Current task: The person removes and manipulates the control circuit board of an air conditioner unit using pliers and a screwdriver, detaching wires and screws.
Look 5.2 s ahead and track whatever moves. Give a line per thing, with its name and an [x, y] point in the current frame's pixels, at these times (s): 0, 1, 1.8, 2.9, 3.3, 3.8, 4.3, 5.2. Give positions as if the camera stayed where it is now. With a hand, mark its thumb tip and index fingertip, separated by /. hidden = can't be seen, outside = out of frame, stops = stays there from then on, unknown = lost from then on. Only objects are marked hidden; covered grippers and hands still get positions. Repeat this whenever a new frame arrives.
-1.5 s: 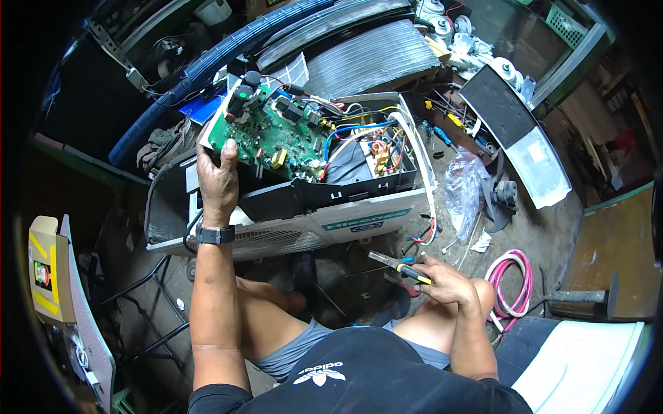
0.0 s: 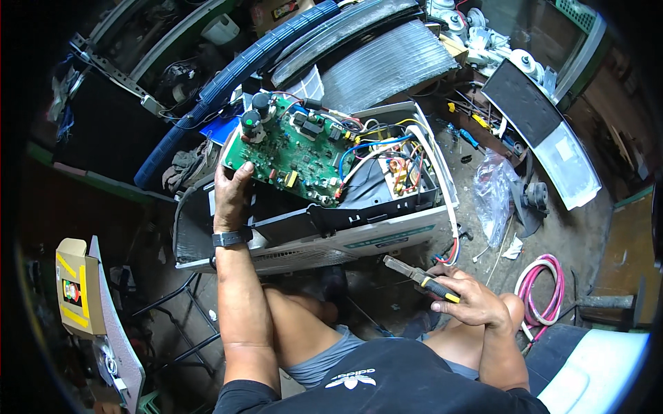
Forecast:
green circuit board with heat sink: [290, 150] [289, 148] [283, 149] [294, 134] [329, 158] [329, 116] [296, 140] [302, 141]
yellow and black pliers: [423, 279] [422, 272] [488, 113] hidden hidden hidden hidden hidden
left hand: [249, 164]/[242, 137] [251, 166]/[242, 135] [255, 162]/[247, 132] [283, 155]/[249, 120] [391, 171]/[352, 117] [317, 148]/[281, 118] [268, 144]/[256, 127] [258, 151]/[253, 129]
right hand: [433, 312]/[426, 286] [421, 312]/[414, 276] [478, 196]/[487, 130] [434, 269]/[442, 269] [465, 140]/[460, 129] [381, 124]/[378, 117] [346, 124]/[346, 116] [361, 144]/[361, 129]

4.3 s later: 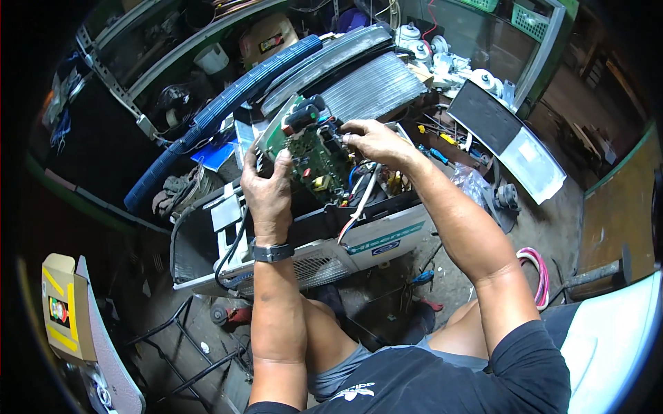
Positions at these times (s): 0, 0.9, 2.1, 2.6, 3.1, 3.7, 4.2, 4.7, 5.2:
green circuit board with heat sink: [309, 150] [312, 152] [310, 153] [306, 153] [347, 116] [399, 156] [430, 149] [424, 160] [423, 162]
long black cable: [238, 234] [238, 234] [238, 234] [238, 234] [238, 234] [238, 234] [293, 161] [292, 161] [311, 157]
left hand: [288, 151]/[271, 140] [279, 158]/[270, 141] [282, 151]/[270, 143] [282, 151]/[267, 144] [358, 143]/[334, 108] [457, 182]/[473, 138] [300, 170]/[302, 153] [297, 166]/[300, 157] [317, 159]/[317, 152]
right hand: [344, 140]/[341, 135] [357, 156]/[356, 145] [356, 156]/[355, 148] [359, 154]/[358, 151] [372, 143]/[374, 131] [494, 144]/[462, 134] [495, 158]/[474, 145] [481, 170]/[464, 160] [480, 172]/[462, 161]

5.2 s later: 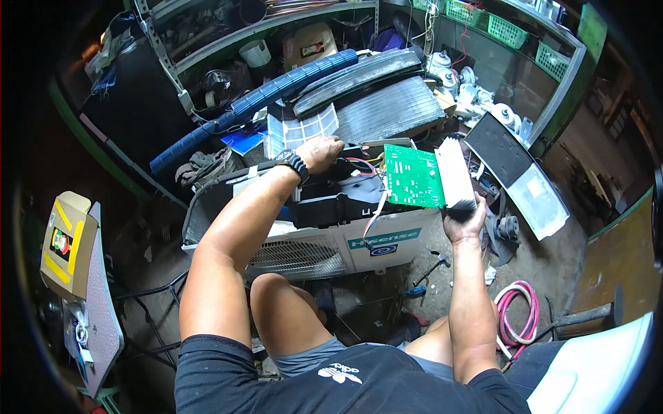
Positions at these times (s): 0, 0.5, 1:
long black cable: [329, 155] [325, 157] [286, 175]
left hand: [335, 160]/[336, 153] [335, 156]/[326, 150] [326, 157]/[323, 142]

